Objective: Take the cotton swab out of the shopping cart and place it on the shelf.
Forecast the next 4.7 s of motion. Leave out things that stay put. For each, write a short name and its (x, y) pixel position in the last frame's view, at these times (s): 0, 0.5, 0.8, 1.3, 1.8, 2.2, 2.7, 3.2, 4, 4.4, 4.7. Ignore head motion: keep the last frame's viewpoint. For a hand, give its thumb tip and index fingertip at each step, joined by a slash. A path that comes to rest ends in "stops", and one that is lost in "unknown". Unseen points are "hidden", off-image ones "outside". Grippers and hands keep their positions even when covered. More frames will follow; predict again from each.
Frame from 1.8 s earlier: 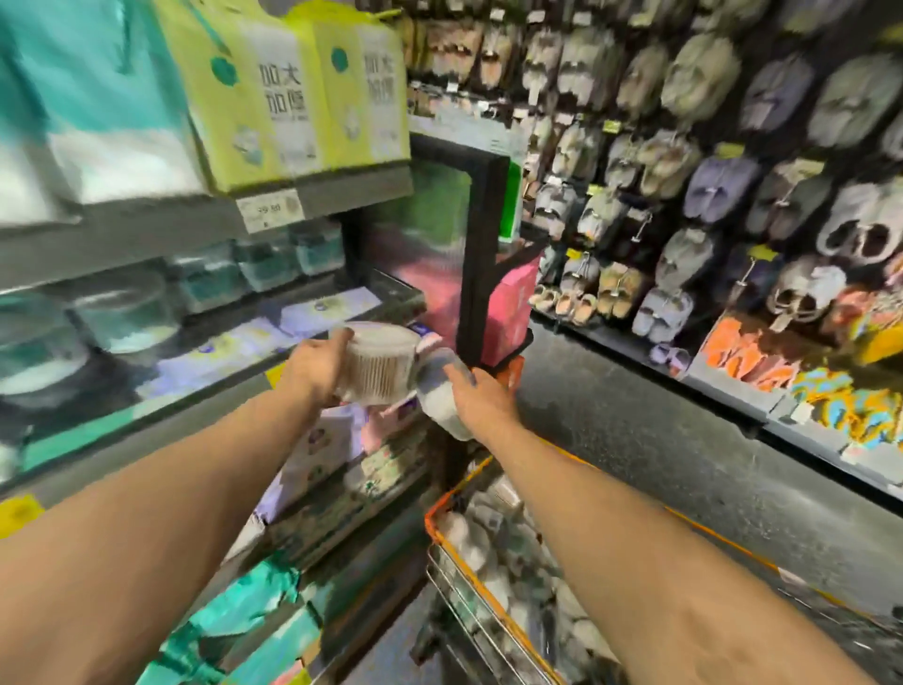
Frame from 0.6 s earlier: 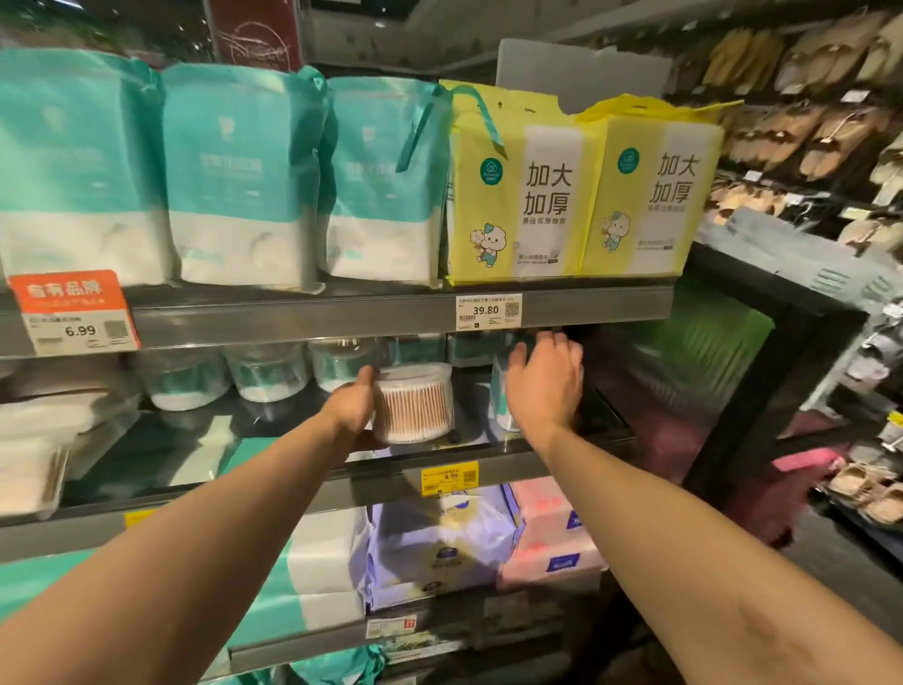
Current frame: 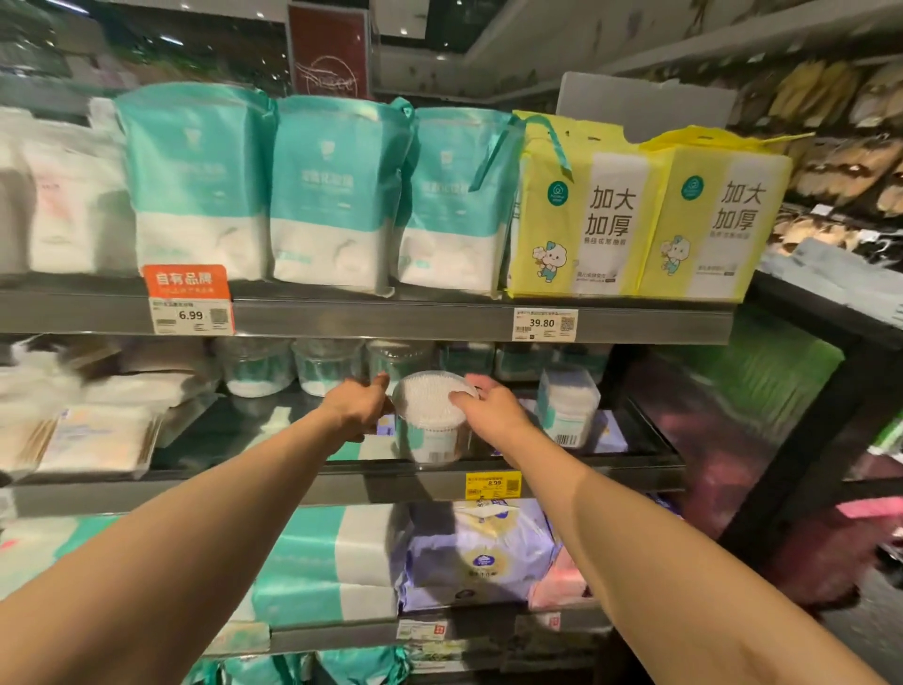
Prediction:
round clear cotton swab tub: (432, 415) (435, 412) (425, 381) (396, 341) (399, 338) stops
rectangular cotton swab box with teal label: (567, 405) (567, 405) (567, 405) (567, 405) (567, 405) (567, 405) (548, 389) (582, 394) (589, 354) (593, 337) (589, 336)
left hand: (386, 370)/(392, 409) (373, 420)/(395, 405) (360, 396)/(383, 370) (344, 362)/(361, 343) (355, 360)/(375, 339) (372, 360)/(388, 340) (502, 373)/(512, 372) (548, 405)/(556, 391) (558, 359)/(552, 365) (565, 359)/(567, 334) (569, 359)/(572, 337)
right hand: (451, 392)/(463, 382) (457, 392)/(464, 388) (452, 366)/(470, 364) (438, 354)/(436, 361) (433, 338)/(432, 335) (436, 357)/(437, 336) (523, 391)/(554, 364) (575, 419)/(617, 410) (604, 364)/(632, 363) (620, 362)/(625, 335) (615, 358)/(614, 337)

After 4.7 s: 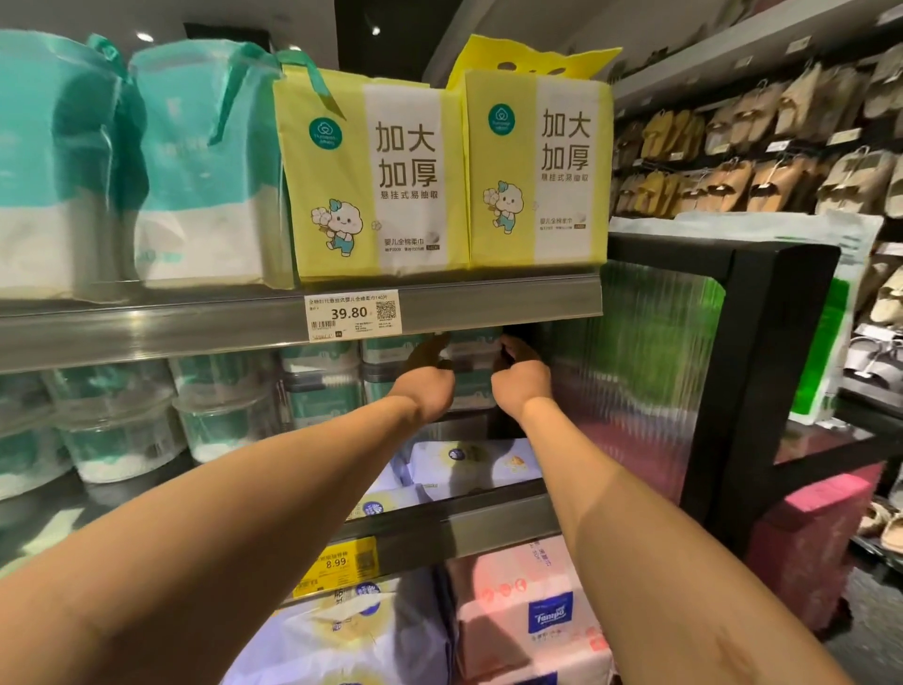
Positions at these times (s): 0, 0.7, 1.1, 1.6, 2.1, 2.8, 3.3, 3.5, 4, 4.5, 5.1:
rectangular cotton swab box with teal label: hidden hidden hidden outside outside outside outside outside outside (383, 451) (377, 416)
rectangular cotton swab box with teal label: hidden hidden hidden hidden hidden hidden outside outside outside (506, 469) (466, 417)
left hand: (441, 373)/(447, 349) (510, 424)/(509, 422) outside outside outside outside outside outside outside (395, 443)/(363, 448) (388, 437)/(351, 415)
right hand: (501, 367)/(499, 343) (569, 445)/(567, 437) outside unknown

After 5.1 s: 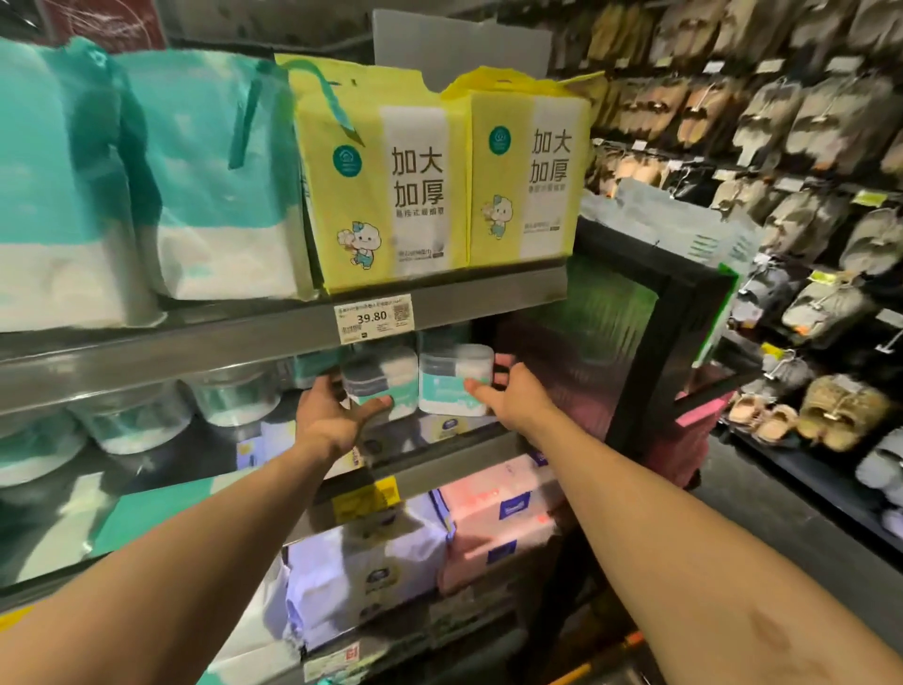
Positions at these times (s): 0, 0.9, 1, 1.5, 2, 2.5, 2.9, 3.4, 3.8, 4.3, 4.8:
rectangular cotton swab box with teal label: (454, 379) (450, 361) (451, 360) (450, 357) (454, 350) stops
left hand: (394, 401)/(355, 380) (380, 413)/(349, 408) (378, 414)/(350, 406) (402, 369)/(372, 402) (423, 393)/(412, 415) (587, 614)/(567, 635) outside outside outside outside outside
right hand: (464, 392)/(488, 371) (444, 379)/(489, 377) (448, 377)/(495, 373) (465, 365)/(500, 385) (495, 391)/(502, 407) (665, 670)/outside outside outside outside outside outside

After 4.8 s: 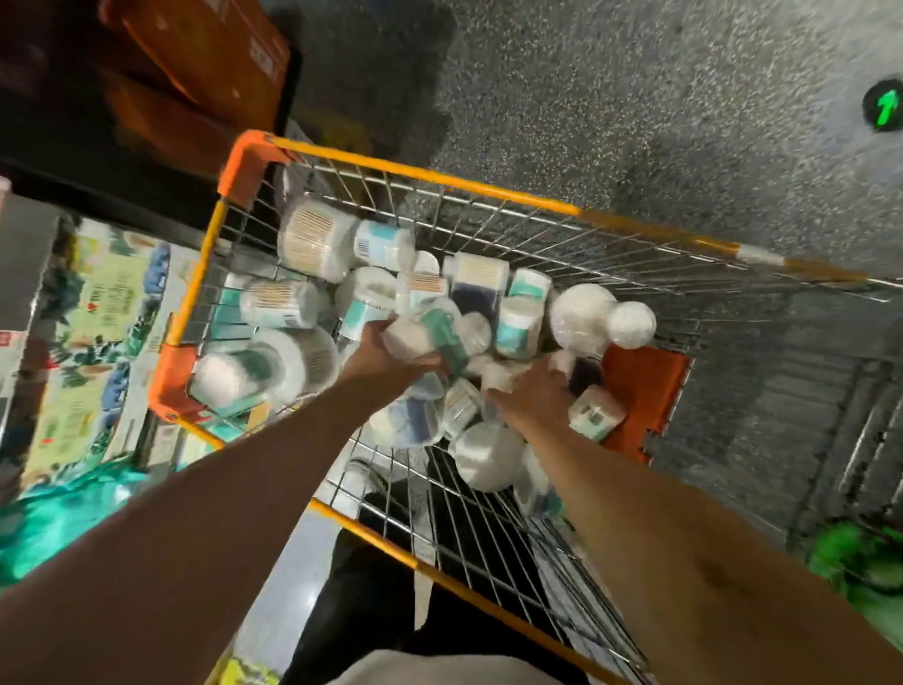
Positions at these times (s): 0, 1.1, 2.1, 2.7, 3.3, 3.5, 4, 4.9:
rectangular cotton swab box with teal label: (427, 336) outside hidden outside outside outside outside outside
rectangular cotton swab box with teal label: (505, 384) outside hidden hidden hidden hidden hidden hidden
left hand: (454, 366)/(397, 326) outside unknown
right hand: (479, 391)/(543, 358) outside/(103, 419) unknown

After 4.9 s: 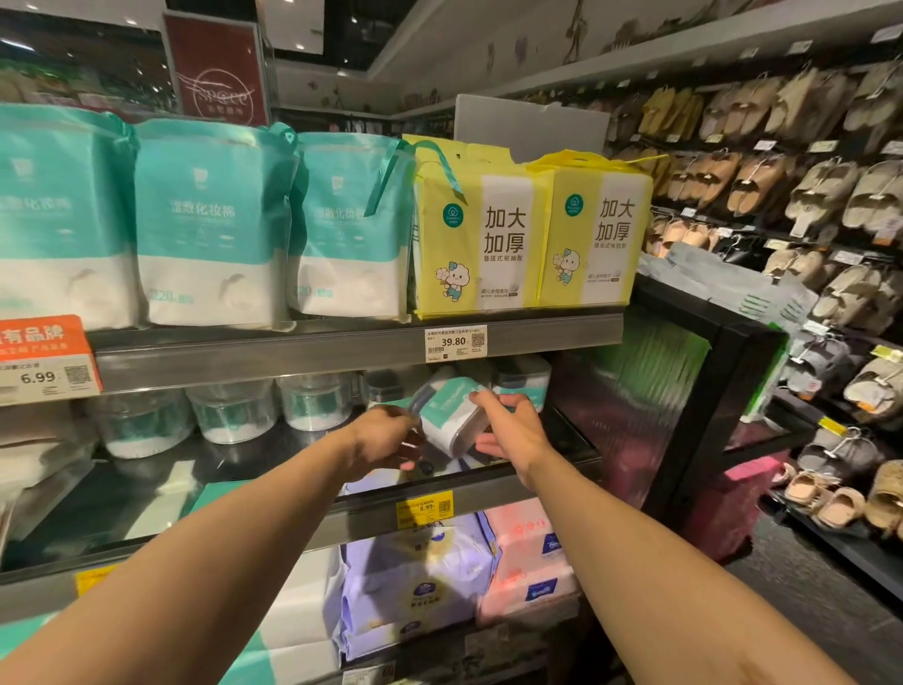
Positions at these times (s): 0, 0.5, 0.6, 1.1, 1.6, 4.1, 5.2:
rectangular cotton swab box with teal label: (451, 412) (437, 390) (409, 386) (401, 371) (396, 367) hidden hidden
left hand: (418, 416)/(427, 430) (402, 408)/(397, 399) (379, 401)/(376, 390) (377, 383)/(377, 367) (365, 383)/(367, 361) outside outside
right hand: (474, 398)/(491, 401) (449, 402)/(470, 400) (424, 404)/(446, 401) (424, 382)/(447, 382) (425, 382)/(438, 382) outside outside

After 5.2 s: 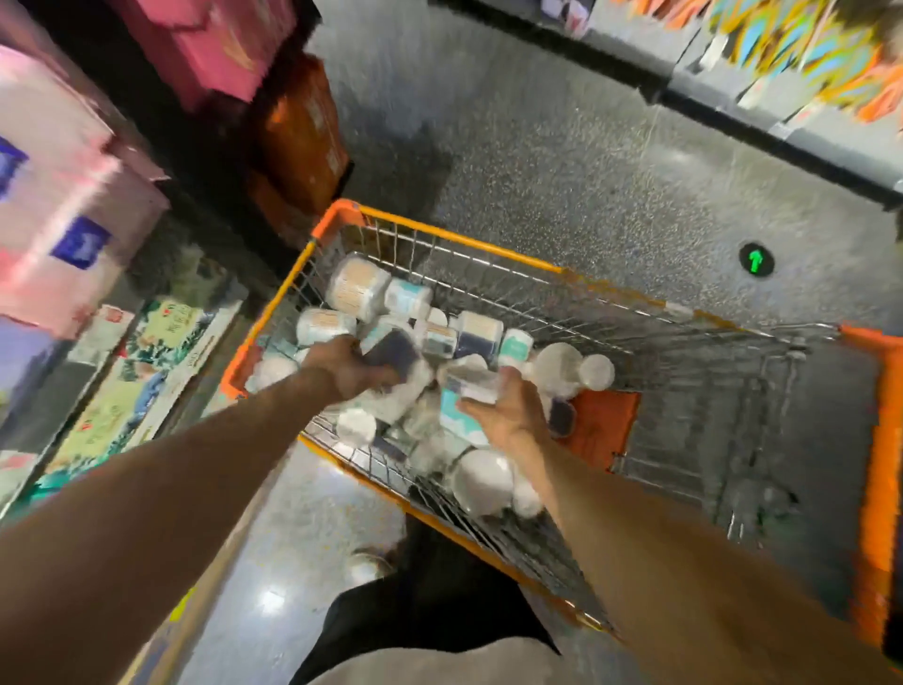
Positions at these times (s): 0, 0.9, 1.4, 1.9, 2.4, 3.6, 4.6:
rectangular cotton swab box with teal label: (394, 367) hidden hidden outside outside hidden hidden
rectangular cotton swab box with teal label: (470, 401) outside outside outside outside stops
right hand: (452, 399)/(494, 381) outside unknown

